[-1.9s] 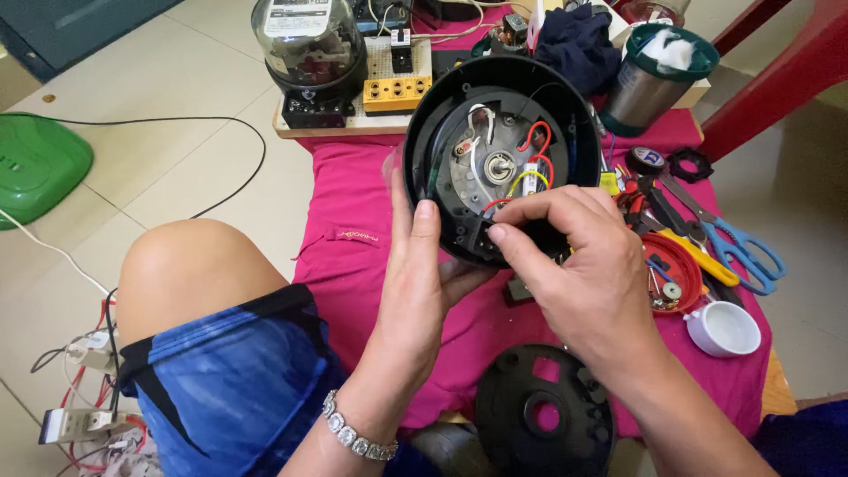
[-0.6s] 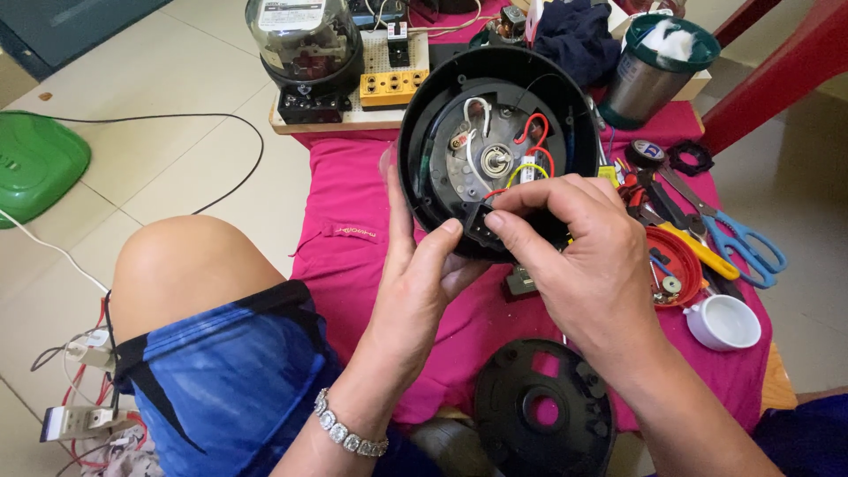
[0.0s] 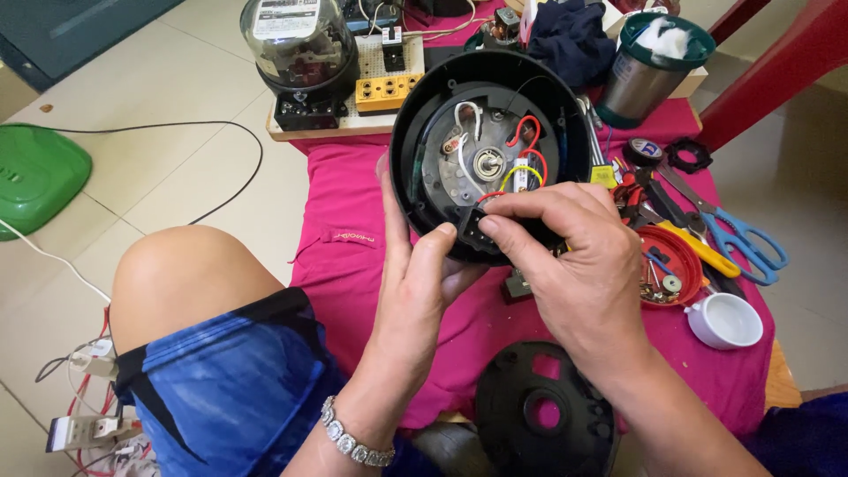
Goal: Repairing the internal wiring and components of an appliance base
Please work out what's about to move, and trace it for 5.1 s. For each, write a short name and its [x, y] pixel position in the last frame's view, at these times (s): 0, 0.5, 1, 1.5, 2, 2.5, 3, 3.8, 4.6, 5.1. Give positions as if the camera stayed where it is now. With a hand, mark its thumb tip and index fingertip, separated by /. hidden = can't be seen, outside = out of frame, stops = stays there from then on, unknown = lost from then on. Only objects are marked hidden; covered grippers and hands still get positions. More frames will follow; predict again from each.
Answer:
left hand: [444, 237]/[394, 156] [444, 236]/[393, 159] [449, 222]/[391, 163] stops
right hand: [491, 230]/[494, 213] [491, 224]/[493, 209] [490, 232]/[496, 214] [673, 249]/[682, 257] [629, 264]/[629, 254] [673, 232]/[677, 226] [564, 233]/[562, 216] [528, 246]/[521, 230] [542, 258]/[529, 240] [526, 258]/[519, 245]

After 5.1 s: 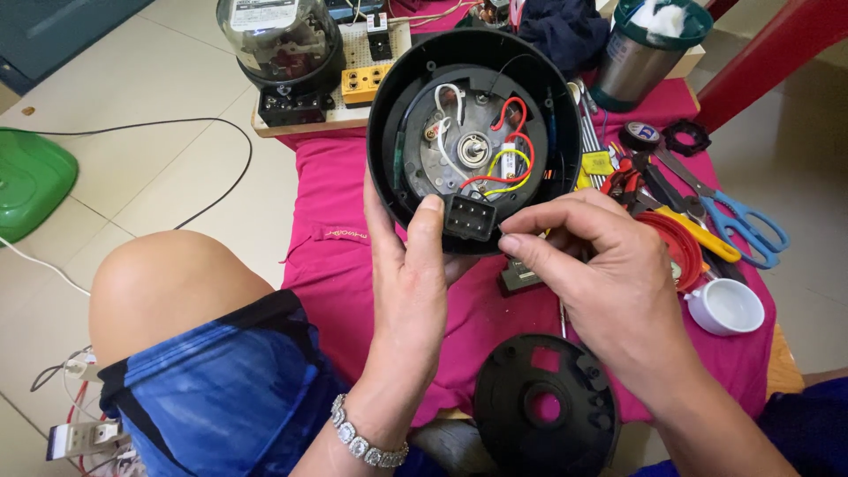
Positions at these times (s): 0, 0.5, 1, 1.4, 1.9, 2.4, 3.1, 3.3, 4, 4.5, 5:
left hand: [430, 211]/[384, 154] [431, 211]/[384, 157] [434, 211]/[376, 157] [437, 213]/[375, 156] [434, 211]/[376, 157] [439, 215]/[377, 157] [441, 215]/[377, 157] [436, 215]/[377, 156] [475, 222]/[381, 154] stops
right hand: [516, 250]/[508, 236] [512, 249]/[512, 241] [515, 245]/[514, 237] [517, 242]/[517, 237] [512, 242]/[516, 236] [516, 246]/[518, 236] [516, 240]/[519, 235] [516, 241]/[518, 231] [520, 239]/[519, 236] [516, 244]/[519, 230] [521, 239]/[519, 220]

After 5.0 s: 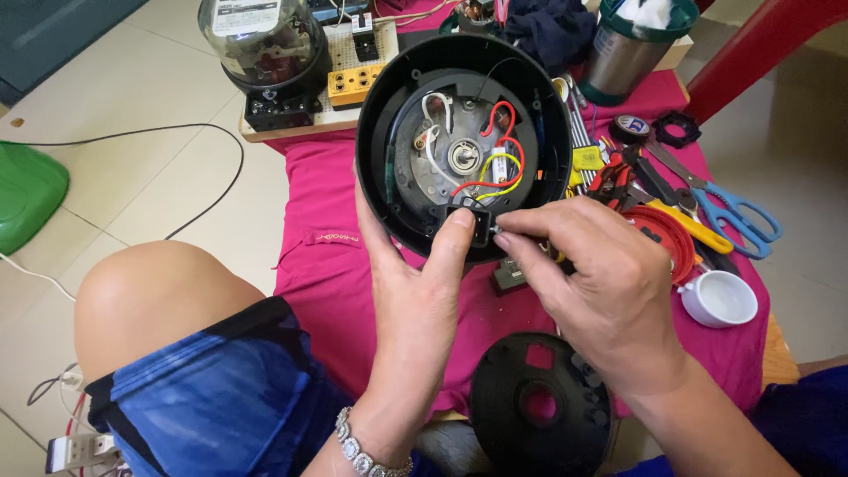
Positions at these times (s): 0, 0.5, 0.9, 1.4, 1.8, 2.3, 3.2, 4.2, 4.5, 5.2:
round black appliance base with wiring: [464, 148] [463, 147] [463, 149] [462, 146] [463, 144] [445, 133] stops
black plastic handle: hidden hidden hidden hidden hidden [597, 278] [597, 278] [579, 164] [568, 197] [568, 197]
small silver screw: [494, 229] [493, 231] [493, 233] [493, 230] [493, 228] [475, 211] [476, 211] stops
left hand: [462, 224]/[372, 161] [459, 225]/[365, 166] [459, 226]/[363, 160] [458, 224]/[363, 161] [461, 221]/[362, 159] [441, 201]/[372, 148] [442, 204]/[371, 150] stops
right hand: [509, 243]/[506, 224] [506, 248]/[507, 232] [508, 249]/[504, 229] [500, 249]/[505, 228] [504, 246]/[506, 231] [628, 211]/[637, 195] [620, 241]/[634, 242] [582, 157]/[611, 155] [650, 178]/[656, 184] [633, 235]/[634, 234]

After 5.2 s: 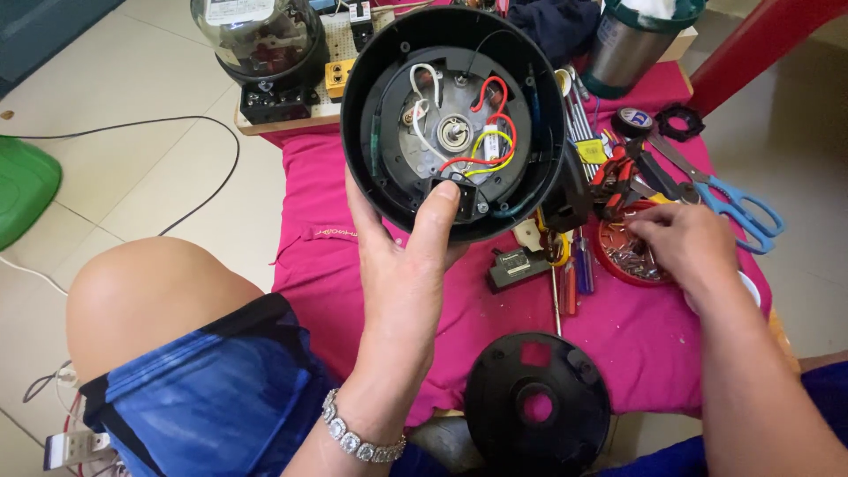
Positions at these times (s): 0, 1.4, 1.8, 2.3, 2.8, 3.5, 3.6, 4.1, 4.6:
right hand: [637, 228]/[638, 228] [496, 224]/[500, 196] [496, 218]/[493, 200] [508, 214]/[500, 192] [656, 232]/[655, 229] [655, 241]/[648, 227] [641, 244]/[632, 237] [637, 247]/[628, 240] [643, 243]/[632, 237]

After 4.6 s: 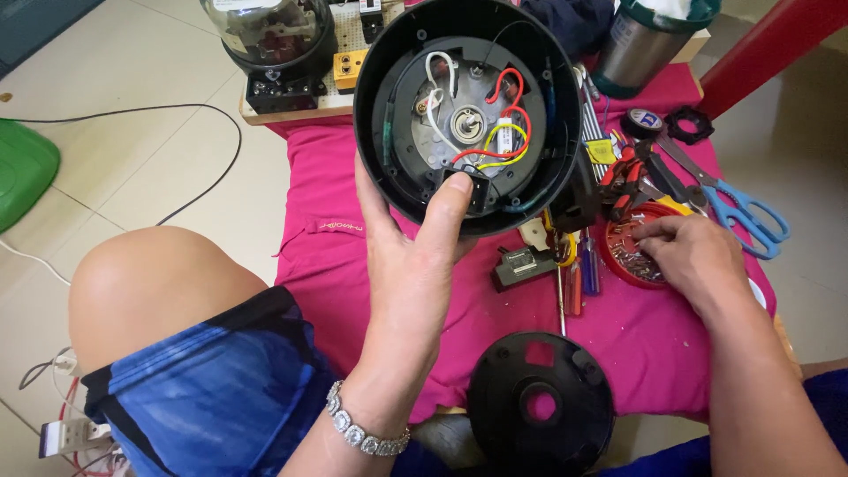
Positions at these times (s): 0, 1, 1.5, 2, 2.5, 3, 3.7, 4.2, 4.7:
right hand: [647, 244]/[635, 237] [671, 252]/[645, 249] [657, 254]/[637, 254] [662, 251]/[649, 249] [634, 260]/[625, 256] [640, 267]/[619, 261] [634, 262]/[626, 259] [639, 250]/[635, 255] [636, 257]/[628, 254]

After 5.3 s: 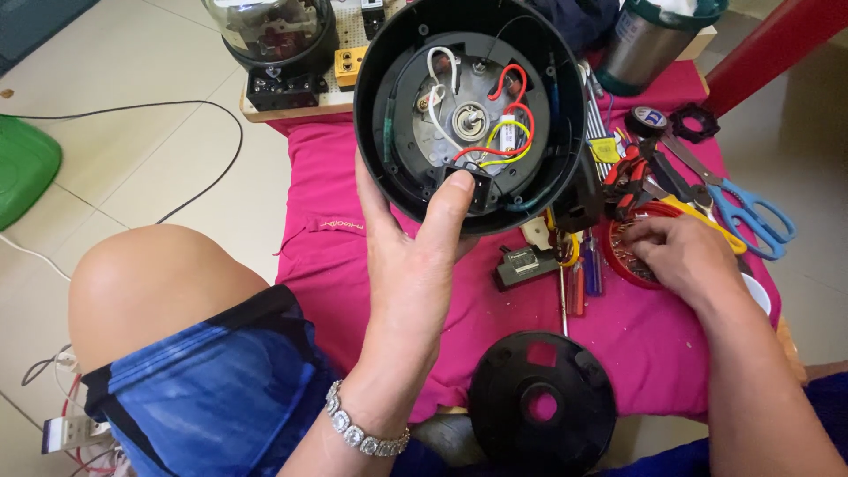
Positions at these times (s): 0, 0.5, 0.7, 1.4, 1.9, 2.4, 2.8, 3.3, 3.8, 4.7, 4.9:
small silver screw: hidden hidden hidden [636, 169] [505, 203] [498, 201] hidden hidden hidden [499, 206] [501, 206]
left hand: [461, 189]/[381, 124] [460, 189]/[381, 126] [460, 189]/[382, 127] [461, 189]/[379, 127] [456, 190]/[376, 128] [459, 192]/[375, 128] [463, 199]/[367, 137] stops
right hand: [638, 249]/[630, 240] [625, 244]/[628, 245] [633, 242]/[632, 243] [659, 172]/[648, 171] [526, 211]/[520, 209] [515, 208]/[512, 207] [507, 216]/[517, 217] [519, 216]/[519, 233] [513, 219]/[516, 205] [510, 224]/[514, 204] [509, 222]/[511, 195]

